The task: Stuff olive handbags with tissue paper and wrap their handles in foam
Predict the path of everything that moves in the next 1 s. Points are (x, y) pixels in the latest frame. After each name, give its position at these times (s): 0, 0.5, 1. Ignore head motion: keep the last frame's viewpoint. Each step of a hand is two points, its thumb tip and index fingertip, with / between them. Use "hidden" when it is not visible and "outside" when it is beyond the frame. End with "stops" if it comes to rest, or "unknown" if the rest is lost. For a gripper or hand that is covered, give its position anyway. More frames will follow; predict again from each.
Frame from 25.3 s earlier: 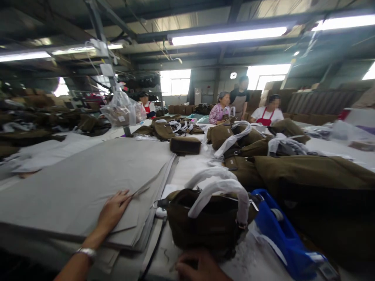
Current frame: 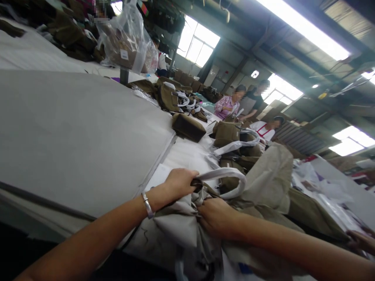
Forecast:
olive handbag with foam-wrapped handles: (196, 211) (199, 204) (197, 223)
crumpled grey tissue paper: (226, 222) (238, 238) (239, 224)
left hand: (197, 186)/(197, 179) (208, 185)/(209, 187) (193, 182)/(192, 185)
right hand: (201, 220)/(200, 219) (211, 234)/(211, 234) (212, 201)/(209, 205)

